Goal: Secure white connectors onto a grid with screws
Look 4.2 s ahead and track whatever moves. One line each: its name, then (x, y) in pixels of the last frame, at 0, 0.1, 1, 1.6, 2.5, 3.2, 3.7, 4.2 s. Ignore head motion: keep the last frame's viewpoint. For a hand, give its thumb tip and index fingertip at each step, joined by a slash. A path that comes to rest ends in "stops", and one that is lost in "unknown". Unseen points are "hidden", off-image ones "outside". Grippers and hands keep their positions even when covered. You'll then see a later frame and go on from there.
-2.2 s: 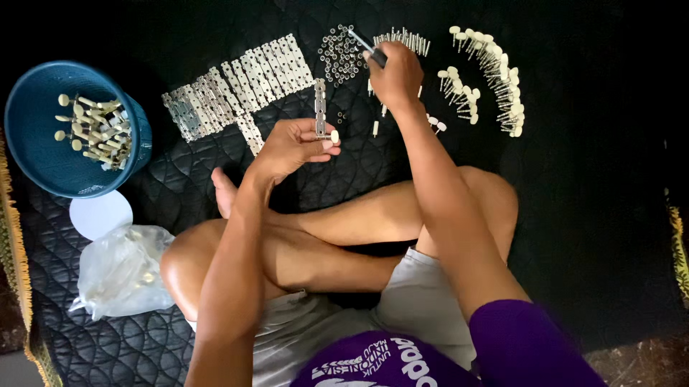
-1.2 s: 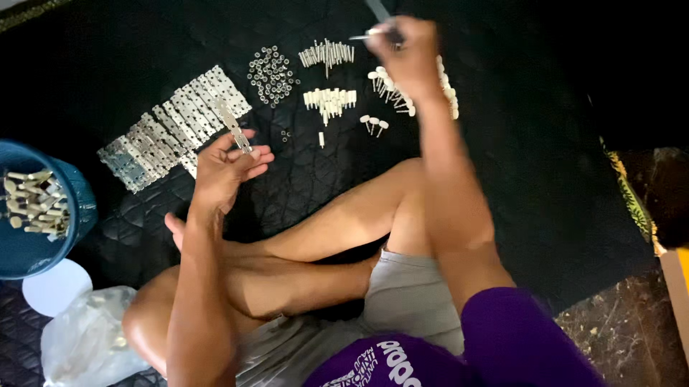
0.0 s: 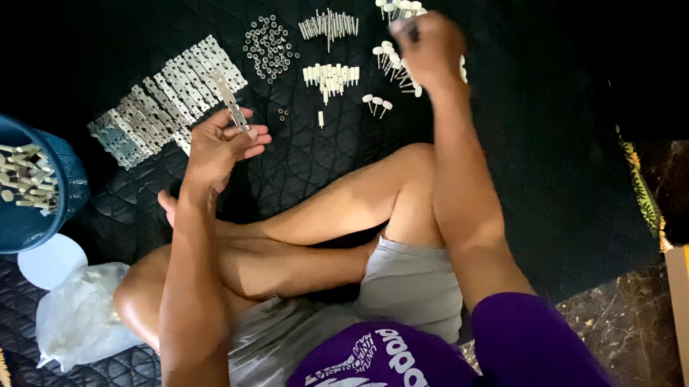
black-handled screwdriver: (409, 30) (372, 43) (347, 59) (350, 61) (346, 65) (349, 63) (318, 100) (310, 107)
white cylindrical connector: hidden hidden hidden hidden hidden (345, 82) (331, 105) (319, 125)
right hand: (394, 26)/(398, 31) (366, 54)/(360, 43) (345, 72)/(348, 67) (349, 87)/(351, 63) (347, 78)/(348, 60) (344, 82)/(344, 82) (330, 113)/(328, 114) (318, 117)/(314, 119)

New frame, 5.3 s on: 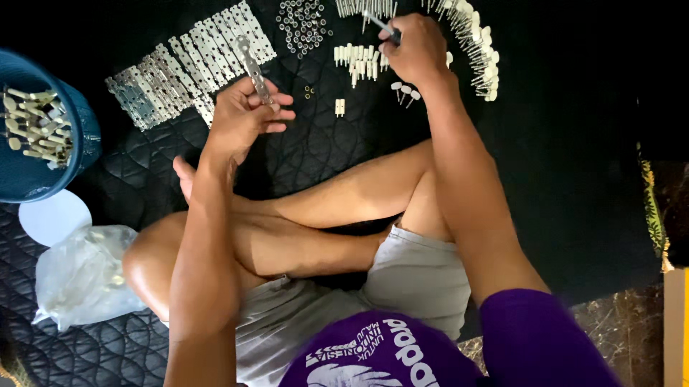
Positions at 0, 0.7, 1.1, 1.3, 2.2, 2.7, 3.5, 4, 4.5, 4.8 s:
black-handled screwdriver: (385, 29) (347, 68) (359, 64) (353, 78) (352, 56) (362, 51) (395, 31) (376, 54) (370, 59) (370, 59)
white cylindrical connector: hidden hidden hidden hidden hidden (352, 83) (351, 102) stops
right hand: (382, 42)/(383, 37) (354, 88)/(355, 66) (353, 98)/(357, 93) (349, 105)/(353, 101) (350, 75)/(356, 53) (350, 82)/(358, 73) (390, 45)/(384, 49) (375, 70)/(375, 54) (370, 77)/(370, 46) (366, 74)/(369, 74)

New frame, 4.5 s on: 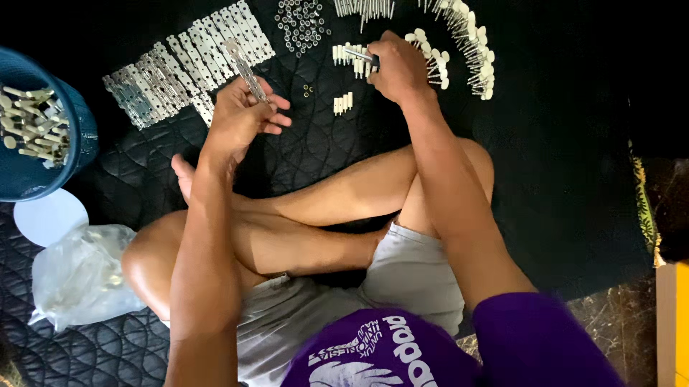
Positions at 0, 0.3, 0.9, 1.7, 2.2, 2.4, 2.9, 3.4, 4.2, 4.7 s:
black-handled screwdriver: (368, 58) (370, 58) (365, 71) (375, 55) (370, 58) (364, 72) (371, 57) (324, 55) (310, 140) (307, 149)
perforated metal plate: (247, 71) (246, 72) (248, 72) (247, 72) (248, 74) (248, 72) (248, 73) (267, 84) (242, 69) (259, 82)
white cylindrical connector: hidden (364, 79) (356, 98) stops
white cylindrical connector: hidden hidden hidden hidden (367, 82) (360, 97) stops
left hand: (273, 107)/(272, 93) (273, 107)/(272, 94) (274, 107)/(272, 94) (274, 108)/(271, 93) (273, 109)/(271, 94) (273, 109)/(273, 94) (275, 107)/(273, 94) (291, 112)/(290, 100) (279, 107)/(279, 92) (288, 112)/(288, 96)
right hand: (369, 76)/(368, 46) (365, 73)/(368, 73) (356, 83)/(361, 84) (371, 77)/(375, 51) (366, 72)/(369, 76) (362, 87)/(363, 93) (359, 69)/(371, 73) (325, 63)/(307, 52) (318, 145)/(315, 141) (298, 93)/(294, 87)

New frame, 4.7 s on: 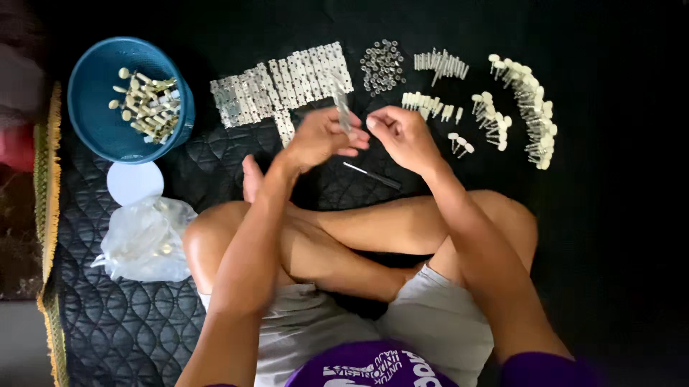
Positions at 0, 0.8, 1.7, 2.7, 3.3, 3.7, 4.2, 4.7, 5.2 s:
perforated metal plate: (342, 108) (327, 132) (300, 130) stops
left hand: (357, 137)/(360, 124) (262, 82)/(270, 74) (224, 65)/(228, 66) (297, 215)/(299, 208) (313, 249)/(307, 235) (298, 226)/(297, 211) (272, 145)/(269, 140) (269, 140)/(267, 136) (250, 190)/(249, 186)
right hand: (370, 123)/(367, 118) (331, 139)/(328, 141) (305, 140)/(300, 140) (312, 242)/(324, 230) (350, 254)/(371, 250) (346, 240)/(348, 238) (160, 94)/(153, 87) (148, 89)/(140, 89) (158, 71)/(132, 69)

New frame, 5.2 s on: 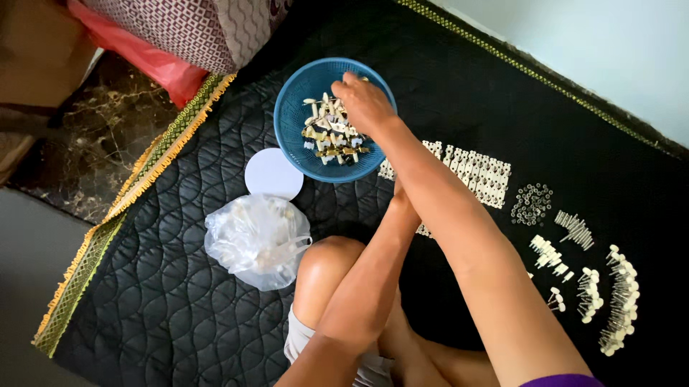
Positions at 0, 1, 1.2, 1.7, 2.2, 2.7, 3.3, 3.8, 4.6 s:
black-handled screwdriver: (459, 278) (459, 278) (459, 278) (459, 278) (459, 278) (472, 298) (506, 321) (478, 314) (474, 322)
assembled guitar tuner strip: (339, 99) (450, 244) (482, 312) outside (527, 378) (511, 349) (479, 301) (485, 314) (482, 306)
left hand: (351, 235)/(349, 229) (462, 253)/(455, 243) (492, 279)/(486, 291) outside/(580, 363) (530, 384)/(551, 348) (516, 346)/(527, 323) (478, 293)/(493, 284) (482, 311)/(497, 302) (476, 308)/(495, 302)
right hand: (356, 103)/(334, 87) (479, 303)/(476, 286) (510, 350)/(511, 351) outside (524, 356)/(524, 344) (475, 315)/(482, 305) (513, 352)/(511, 342) (491, 341)/(489, 333) (495, 341)/(473, 336)

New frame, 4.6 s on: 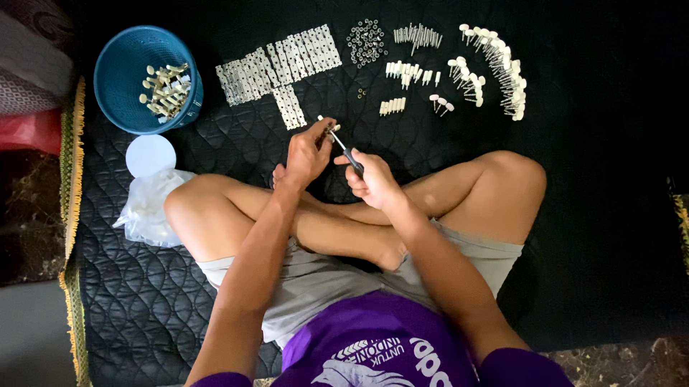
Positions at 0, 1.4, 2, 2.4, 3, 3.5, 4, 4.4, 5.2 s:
assembled guitar tuner strip: (328, 131) (329, 138) (331, 144) (331, 145) (332, 143) (334, 143) (334, 143) (334, 145) (333, 149)
right hand: (352, 150)/(339, 160) (350, 153)/(350, 144) (359, 149)/(358, 150) (356, 148)/(358, 151) (351, 153)/(348, 146) (352, 154)/(346, 150) (346, 152)/(349, 143) stops

